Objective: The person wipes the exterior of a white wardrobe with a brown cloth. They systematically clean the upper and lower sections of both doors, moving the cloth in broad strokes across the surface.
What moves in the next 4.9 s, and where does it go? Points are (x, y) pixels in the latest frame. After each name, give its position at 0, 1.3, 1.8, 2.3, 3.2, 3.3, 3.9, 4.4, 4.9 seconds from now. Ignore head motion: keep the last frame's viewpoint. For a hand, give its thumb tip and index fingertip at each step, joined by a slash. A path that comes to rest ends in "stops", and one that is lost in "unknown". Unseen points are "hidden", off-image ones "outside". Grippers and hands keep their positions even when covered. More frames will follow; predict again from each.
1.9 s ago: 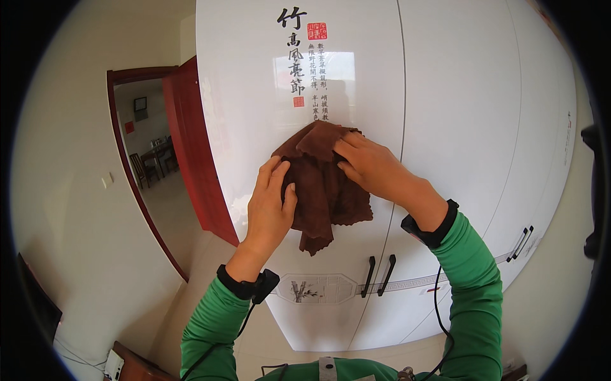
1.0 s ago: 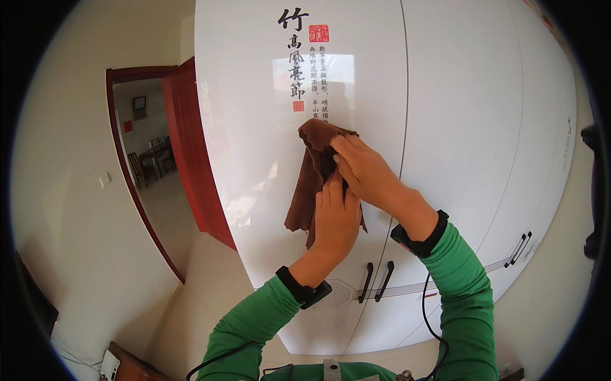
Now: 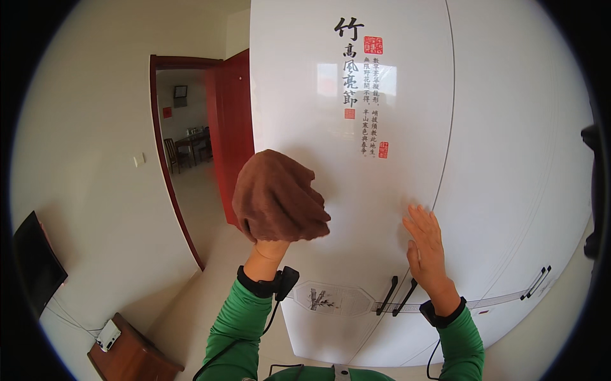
brown cloth: (277, 196) (235, 236) (306, 177) (431, 203) (331, 101) (391, 114) (317, 48) (330, 24) (468, 57)
left hand: (297, 187)/(278, 167) (256, 224)/(240, 208) (333, 187)/(328, 162) (422, 212)/(427, 196) (358, 111)/(348, 92) (418, 126)/(409, 106) (326, 50)/(315, 45) (372, 24)/(370, 20) (475, 60)/(472, 46)
right hand: (417, 242)/(405, 221) (407, 310)/(400, 304) (403, 315)/(396, 308) (414, 289)/(406, 283) (514, 177)/(520, 155) (514, 179)/(519, 157) stops

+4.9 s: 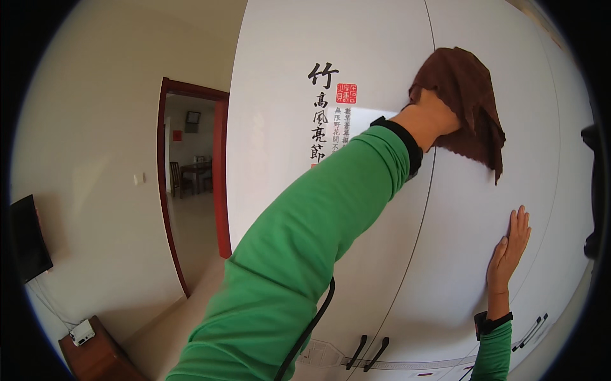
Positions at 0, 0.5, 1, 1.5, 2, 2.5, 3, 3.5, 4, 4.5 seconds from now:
brown cloth: (460, 100) (245, 61) (446, 80) (433, 244) (261, 53) (437, 214) (264, 134) (255, 307) (324, 148) (312, 339)
left hand: (466, 103)/(465, 87) (265, 43)/(253, 39) (471, 88)/(456, 77) (439, 247)/(461, 219) (288, 39)/(269, 31) (447, 215)/(453, 194) (268, 145)/(254, 130) (259, 297)/(253, 290) (359, 185)/(353, 154) (336, 341)/(324, 325)

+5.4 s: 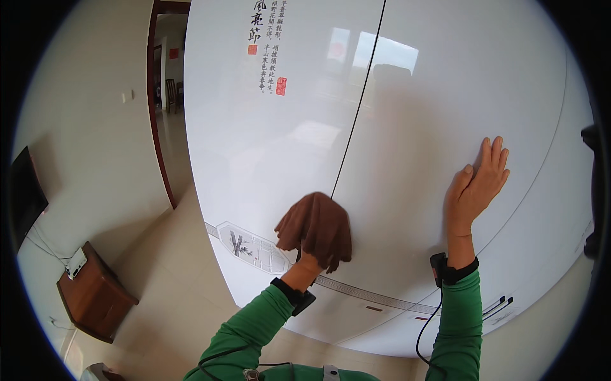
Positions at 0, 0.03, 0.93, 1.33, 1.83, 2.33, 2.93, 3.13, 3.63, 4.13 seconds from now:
brown cloth: (316, 229) (318, 235) (350, 229) (382, 144) (408, 188) (448, 182) (483, 193) (414, 284) (539, 142) (361, 13)
left hand: (340, 225)/(336, 201) (340, 232)/(336, 209) (370, 230)/(377, 207) (396, 152)/(395, 114) (424, 200)/(433, 179) (439, 180)/(446, 163) (485, 220)/(498, 207) (416, 290)/(421, 284) (538, 153)/(547, 138) (386, 21)/(372, 7)
right hand: (473, 169)/(486, 140) (472, 168)/(486, 140) (473, 170)/(483, 143) (472, 171)/(479, 141) (540, 194)/(546, 168) (545, 207)/(551, 182) (546, 255)/(555, 233) (538, 270)/(547, 249) (536, 289)/(542, 272) (532, 272)/(538, 255)

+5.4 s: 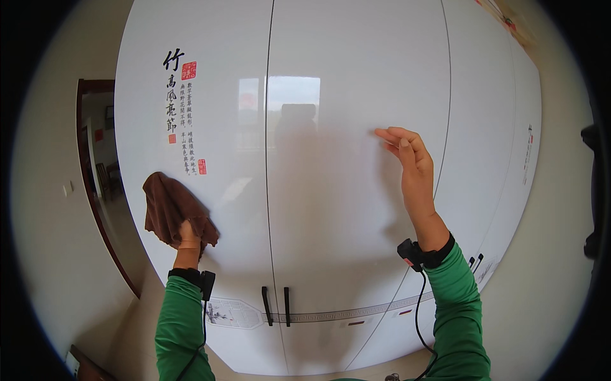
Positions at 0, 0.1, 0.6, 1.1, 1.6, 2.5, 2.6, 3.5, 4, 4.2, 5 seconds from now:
brown cloth: (176, 210) (177, 210) (182, 207) (186, 287) (161, 183) (148, 178) (152, 193) (146, 174) (169, 156) (153, 136) (226, 323)
left hand: (197, 211)/(194, 210) (198, 212)/(194, 210) (202, 203)/(198, 200) (205, 264)/(202, 261) (188, 163)/(182, 159) (158, 168)/(156, 155) (155, 179)/(152, 165) (167, 158)/(166, 150) (182, 149)/(174, 136) (171, 129)/(161, 116) (222, 332)/(217, 335)
right hand: (403, 139)/(386, 135) (398, 138)/(380, 133) (286, 175)/(281, 164) (270, 125)/(250, 104) (267, 126)/(253, 100) (267, 128)/(254, 100) (267, 128)/(254, 100) (267, 128)/(256, 101) (265, 128)/(255, 101) (269, 125)/(256, 100) (268, 121)/(253, 100)

